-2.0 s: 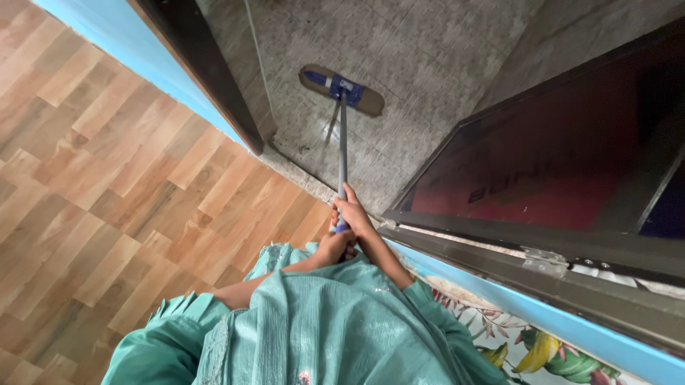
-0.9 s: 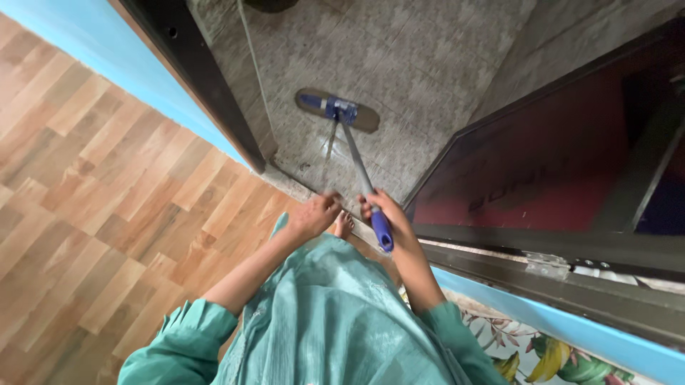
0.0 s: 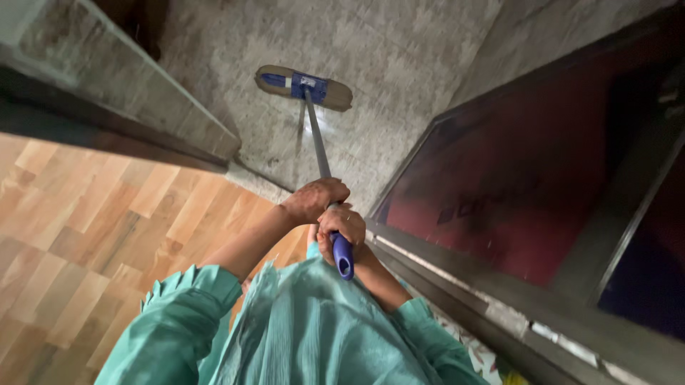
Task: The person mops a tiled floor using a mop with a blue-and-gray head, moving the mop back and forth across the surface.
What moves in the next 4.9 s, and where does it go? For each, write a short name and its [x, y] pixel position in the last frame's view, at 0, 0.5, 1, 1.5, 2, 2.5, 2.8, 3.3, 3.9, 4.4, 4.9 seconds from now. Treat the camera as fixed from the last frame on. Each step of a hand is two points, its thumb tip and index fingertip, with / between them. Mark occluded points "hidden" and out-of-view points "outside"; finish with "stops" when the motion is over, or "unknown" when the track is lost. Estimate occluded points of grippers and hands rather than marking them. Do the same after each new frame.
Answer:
blue-and-gray flat mop: [319, 144] [308, 142] [301, 215] [300, 157] [314, 159] [324, 226] [332, 192] [351, 143] [339, 202] [336, 206] [352, 135]
left hand: [346, 208]/[337, 204] [320, 197]/[326, 190] [325, 280]/[326, 272] [307, 228]/[311, 222] [311, 222]/[315, 214] [322, 285]/[321, 283] [316, 259]/[316, 255] [324, 207]/[329, 204] [326, 244]/[336, 238] [334, 270]/[336, 267] [327, 200]/[332, 198]
right hand: [319, 231]/[328, 233] [298, 225]/[303, 224] [293, 313]/[300, 314] [283, 255]/[284, 252] [294, 244]/[294, 242] [289, 328]/[293, 327] [283, 284]/[285, 282] [302, 222]/[303, 221] [294, 264]/[294, 265] [308, 301]/[311, 302] [309, 222]/[308, 216]

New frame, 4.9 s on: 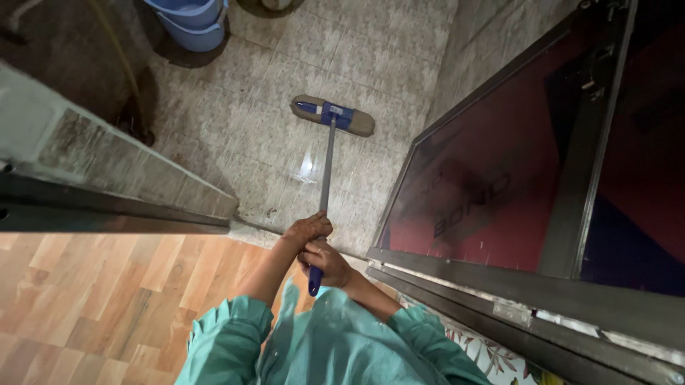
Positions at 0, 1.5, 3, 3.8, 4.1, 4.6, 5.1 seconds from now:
blue-and-gray flat mop: [327, 171] [315, 176] [315, 182] [311, 260] [315, 260] [315, 172] [310, 199]
left hand: [321, 236]/[325, 233] [319, 255]/[323, 249] [321, 263]/[328, 255] [337, 312]/[340, 307] [346, 335]/[343, 335] [324, 250]/[331, 240] [315, 275]/[324, 262]
right hand: [302, 265]/[299, 259] [301, 277]/[298, 270] [306, 277]/[307, 271] [317, 355]/[312, 350] [325, 368]/[323, 370] [311, 271]/[308, 261] [308, 298]/[302, 293]

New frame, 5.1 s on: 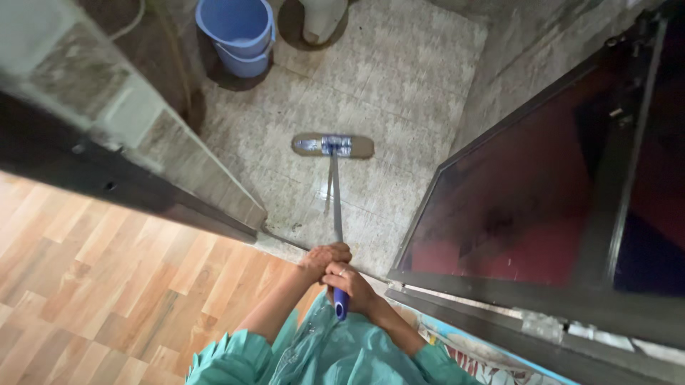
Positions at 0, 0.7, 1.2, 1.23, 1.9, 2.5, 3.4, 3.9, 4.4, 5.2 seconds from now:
blue-and-gray flat mop: [337, 201] [337, 246] [333, 208] [333, 208] [350, 263] [360, 184] [342, 287] [349, 234] [347, 234] [344, 251]
left hand: [334, 276]/[344, 265] [359, 321]/[359, 315] [336, 266]/[342, 258] [337, 267]/[343, 259] [359, 322]/[364, 318] [347, 240]/[356, 235] [344, 348]/[350, 345] [347, 291]/[351, 289] [347, 285]/[353, 280] [364, 320]/[376, 312]
right hand: [329, 292]/[324, 285] [340, 337]/[337, 335] [320, 281]/[318, 279] [321, 283]/[318, 281] [338, 345]/[335, 344] [339, 250]/[339, 238] [324, 372]/[322, 372] [325, 314]/[322, 312] [326, 307]/[323, 303] [345, 341]/[345, 342]

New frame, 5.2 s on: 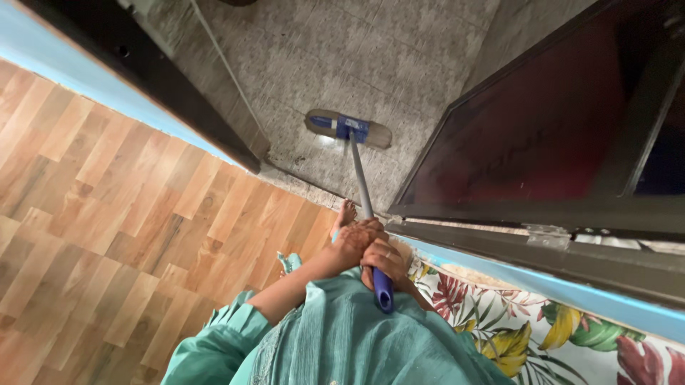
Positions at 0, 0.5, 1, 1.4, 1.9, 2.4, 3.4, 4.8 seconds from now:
blue-and-gray flat mop: [361, 182] [355, 152] [357, 199] [357, 176] [342, 154] [356, 180] [364, 184] [370, 162]
left hand: [376, 250]/[387, 243] [355, 212]/[361, 205] [371, 249]/[376, 241] [338, 197]/[342, 194] [345, 216]/[350, 210] [363, 244]/[368, 241] [353, 219]/[359, 217] [370, 222]/[376, 217]
right hand: [363, 261]/[364, 260] [347, 224]/[345, 215] [369, 271]/[367, 270] [368, 255]/[366, 254] [331, 232]/[329, 228] [346, 260]/[343, 256] [350, 251]/[349, 246] [362, 235]/[361, 230]

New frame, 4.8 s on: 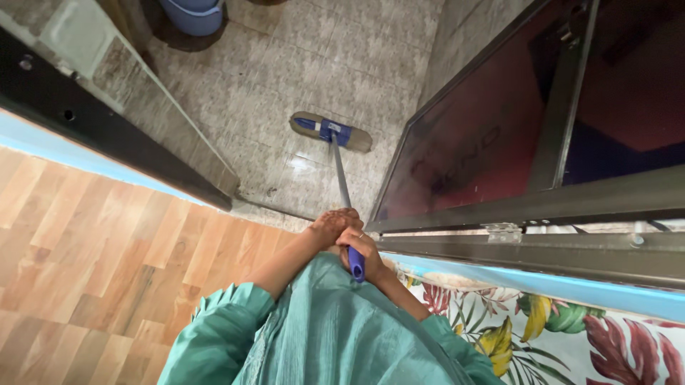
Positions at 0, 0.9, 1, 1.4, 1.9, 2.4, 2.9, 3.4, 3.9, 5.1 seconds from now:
blue-and-gray flat mop: [341, 178] [349, 108] [345, 128] [343, 179] [324, 155] [330, 194] [322, 175] [331, 211] [324, 181] [324, 184]
left hand: [349, 236]/[355, 230] [349, 168]/[355, 158] [347, 188]/[358, 177] [363, 238]/[368, 233] [336, 221]/[345, 208] [346, 247]/[351, 240] [335, 236]/[337, 230] [352, 272]/[351, 266] [335, 235]/[336, 232] [327, 243]/[329, 240]
right hand: [341, 247]/[339, 242] [349, 158]/[347, 151] [349, 178]/[346, 171] [361, 249]/[360, 245] [334, 223]/[332, 217] [340, 262]/[339, 256] [324, 255]/[321, 248] [346, 285]/[344, 281] [323, 256]/[322, 251] [308, 257]/[305, 251]

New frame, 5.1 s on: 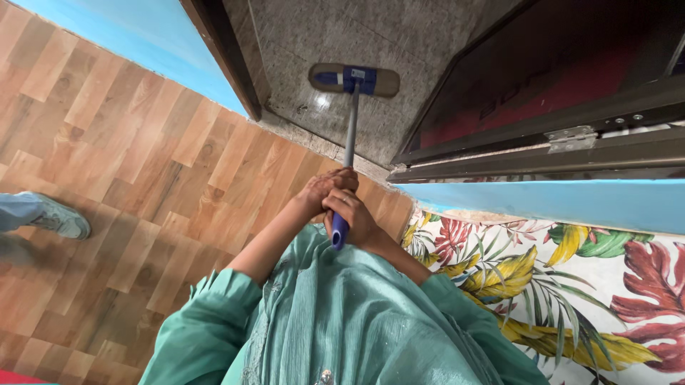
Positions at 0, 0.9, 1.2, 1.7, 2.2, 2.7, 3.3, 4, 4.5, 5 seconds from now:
blue-and-gray flat mop: [351, 133] [358, 140] [357, 171] [357, 130] [352, 151] [353, 120] [352, 146] [349, 157] [348, 120] [347, 149]
left hand: [348, 196]/[350, 193] [361, 202]/[367, 196] [371, 230]/[375, 220] [355, 199]/[364, 186] [354, 215]/[359, 212] [355, 181]/[360, 171] [358, 214]/[365, 204] [356, 208]/[359, 205] [349, 189]/[356, 181] [361, 210]/[365, 204]
right hand: [328, 212]/[326, 205] [348, 219]/[347, 211] [365, 250]/[364, 247] [344, 214]/[348, 206] [345, 239]/[343, 235] [342, 196]/[345, 187] [354, 229]/[352, 232] [346, 241]/[345, 235] [341, 206]/[339, 196] [353, 239]/[347, 233]

